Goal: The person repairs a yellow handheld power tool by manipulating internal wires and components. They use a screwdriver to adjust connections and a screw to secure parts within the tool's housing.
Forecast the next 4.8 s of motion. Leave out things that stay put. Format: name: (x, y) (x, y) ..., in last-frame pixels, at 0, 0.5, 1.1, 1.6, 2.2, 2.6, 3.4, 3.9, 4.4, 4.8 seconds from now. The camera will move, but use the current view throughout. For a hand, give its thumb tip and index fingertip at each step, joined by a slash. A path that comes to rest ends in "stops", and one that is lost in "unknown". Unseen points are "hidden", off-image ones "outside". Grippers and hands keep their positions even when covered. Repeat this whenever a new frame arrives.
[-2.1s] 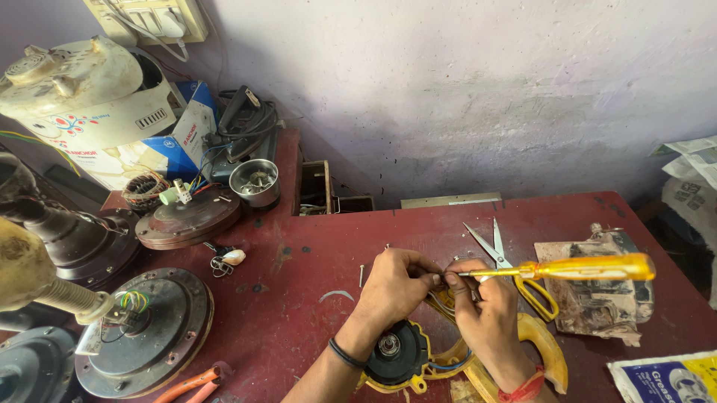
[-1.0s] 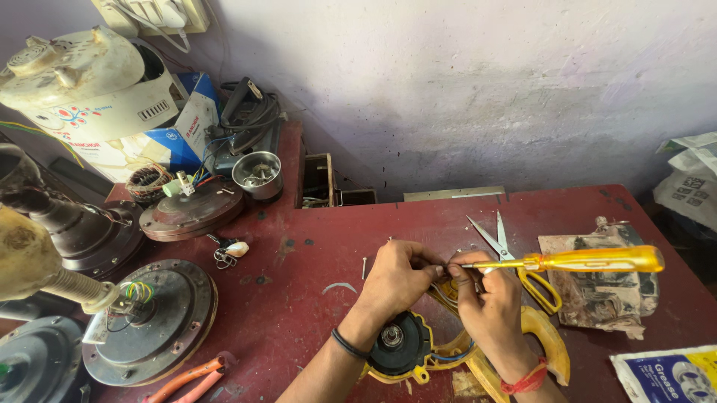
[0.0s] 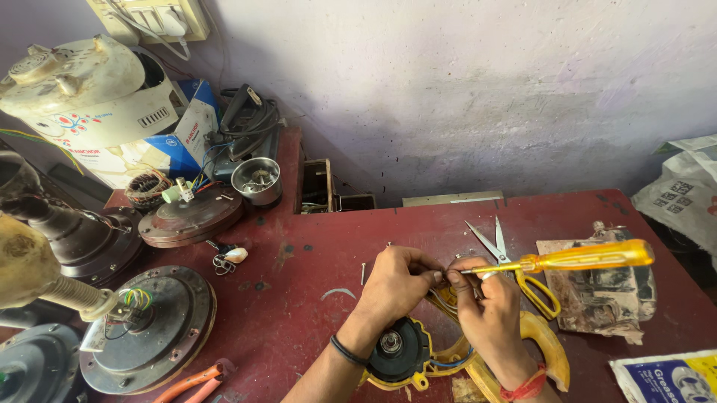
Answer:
yellow-handled screwdriver: (556, 262) (558, 264) (557, 267) (556, 254) (571, 276) (577, 280) (608, 321) (601, 300) (578, 290) (575, 294)
left hand: (437, 275)/(438, 271) (436, 275)/(437, 271) (437, 274)/(438, 270) (435, 274)/(436, 270) (446, 274)/(446, 264) (451, 283)/(458, 270) (449, 265)/(449, 268) (447, 264)/(452, 263) (447, 271)/(447, 270) (449, 272)/(449, 270)
right hand: (452, 273)/(452, 271) (452, 274)/(452, 271) (452, 274)/(452, 269) (451, 271)/(453, 269) (461, 264)/(462, 260) (465, 262)/(466, 259) (499, 263)/(497, 254) (480, 266)/(476, 261) (463, 271)/(465, 266) (463, 270)/(466, 266)

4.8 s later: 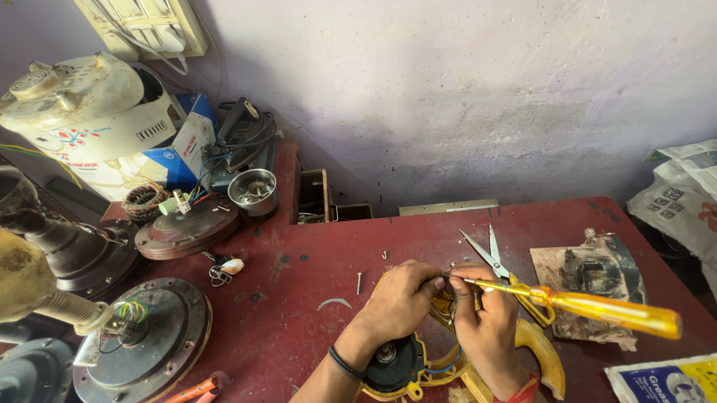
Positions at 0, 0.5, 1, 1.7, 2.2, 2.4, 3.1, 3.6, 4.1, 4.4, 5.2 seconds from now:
yellow-handled screwdriver: (563, 301) (568, 293) (569, 276) (565, 264) (558, 253) (557, 253) (557, 252) (560, 256) (559, 256) (558, 254) (545, 232)
left hand: (440, 281)/(441, 280) (442, 283)/(442, 281) (441, 283)/(442, 283) (441, 283)/(440, 287) (442, 287)/(442, 285) (441, 286)/(442, 287) (441, 289)/(441, 290) (442, 289)/(443, 288) (442, 288)/(442, 290) (442, 287)/(441, 290) (442, 286)/(436, 297)

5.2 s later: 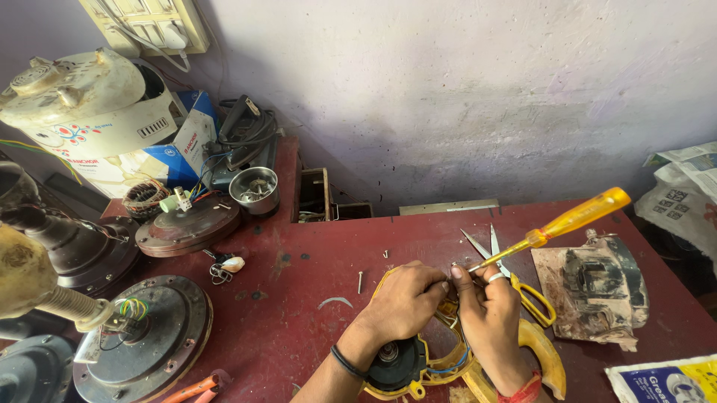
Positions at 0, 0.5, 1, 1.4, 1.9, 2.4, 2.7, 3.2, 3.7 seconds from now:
yellow-handled screwdriver: (549, 232) (554, 238) (554, 238) (558, 241) (557, 246) (561, 246) (566, 255) (555, 242) (554, 244)

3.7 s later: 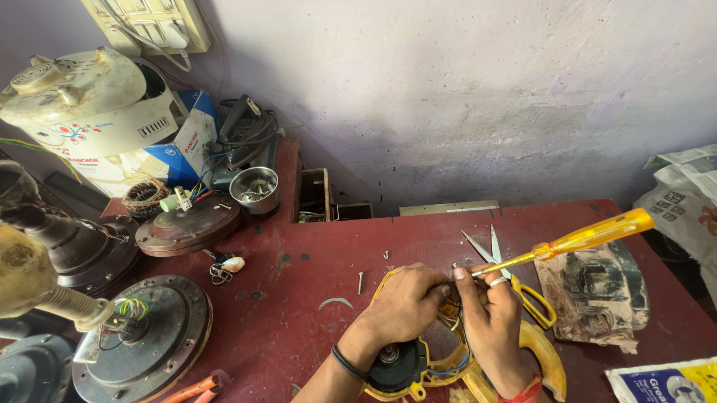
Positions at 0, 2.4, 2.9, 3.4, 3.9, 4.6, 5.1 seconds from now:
open yellow power tool body with wires: (414, 347) (383, 326) (392, 331) stops
left hand: (447, 289)/(449, 288) (333, 275)/(346, 271) (359, 268)/(373, 268) (375, 260)/(387, 268) stops

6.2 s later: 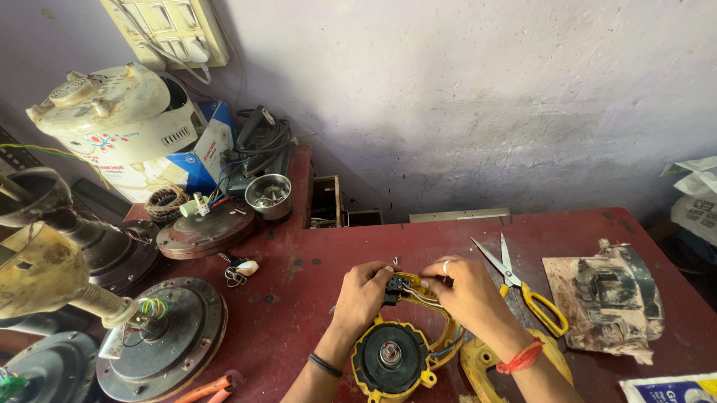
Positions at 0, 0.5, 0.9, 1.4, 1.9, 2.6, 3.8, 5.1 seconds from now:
open yellow power tool body with wires: (402, 335) (402, 335) (403, 335) (402, 335) (402, 333) (405, 335) (416, 341) (418, 345)
left hand: (388, 266)/(399, 274) (388, 266)/(399, 274) (389, 266)/(399, 274) (393, 267)/(404, 277) (394, 266)/(406, 276) (407, 278)/(410, 276) (441, 300)/(438, 280) (428, 305)/(419, 275)
right hand: (426, 281)/(424, 274) (434, 285)/(423, 282) (435, 283)/(424, 281) (443, 288)/(420, 277) (442, 290)/(422, 268) (431, 290)/(430, 287) (465, 316)/(461, 310) (453, 309)/(451, 298)

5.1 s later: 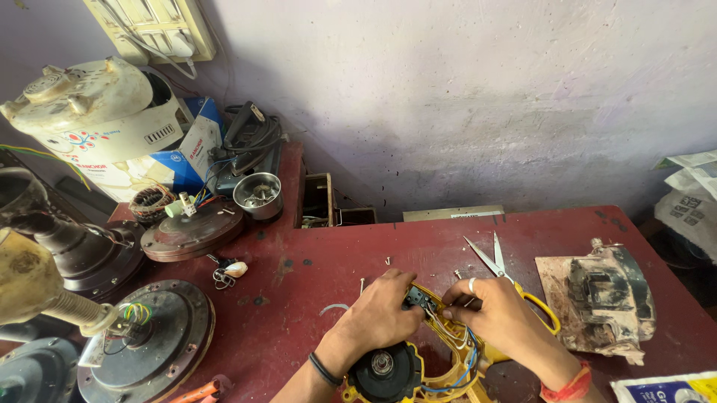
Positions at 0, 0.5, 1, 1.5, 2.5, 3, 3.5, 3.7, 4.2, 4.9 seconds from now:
tiny metal screw: hidden (434, 278) (434, 278) (434, 278) (420, 267) (422, 271) hidden hidden hidden hidden
left hand: (420, 310)/(411, 277) (442, 317)/(408, 291) (441, 319)/(415, 291) (441, 320)/(416, 292) (428, 312)/(406, 288) (416, 307)/(387, 286) stops
right hand: (446, 312)/(444, 301) (448, 312)/(450, 310) (458, 305)/(452, 308) (458, 277)/(459, 275) (427, 282)/(421, 267) (425, 269)/(425, 266) (423, 296)/(411, 291) (429, 298)/(411, 292) (433, 301)/(413, 292) (424, 291)/(411, 281)

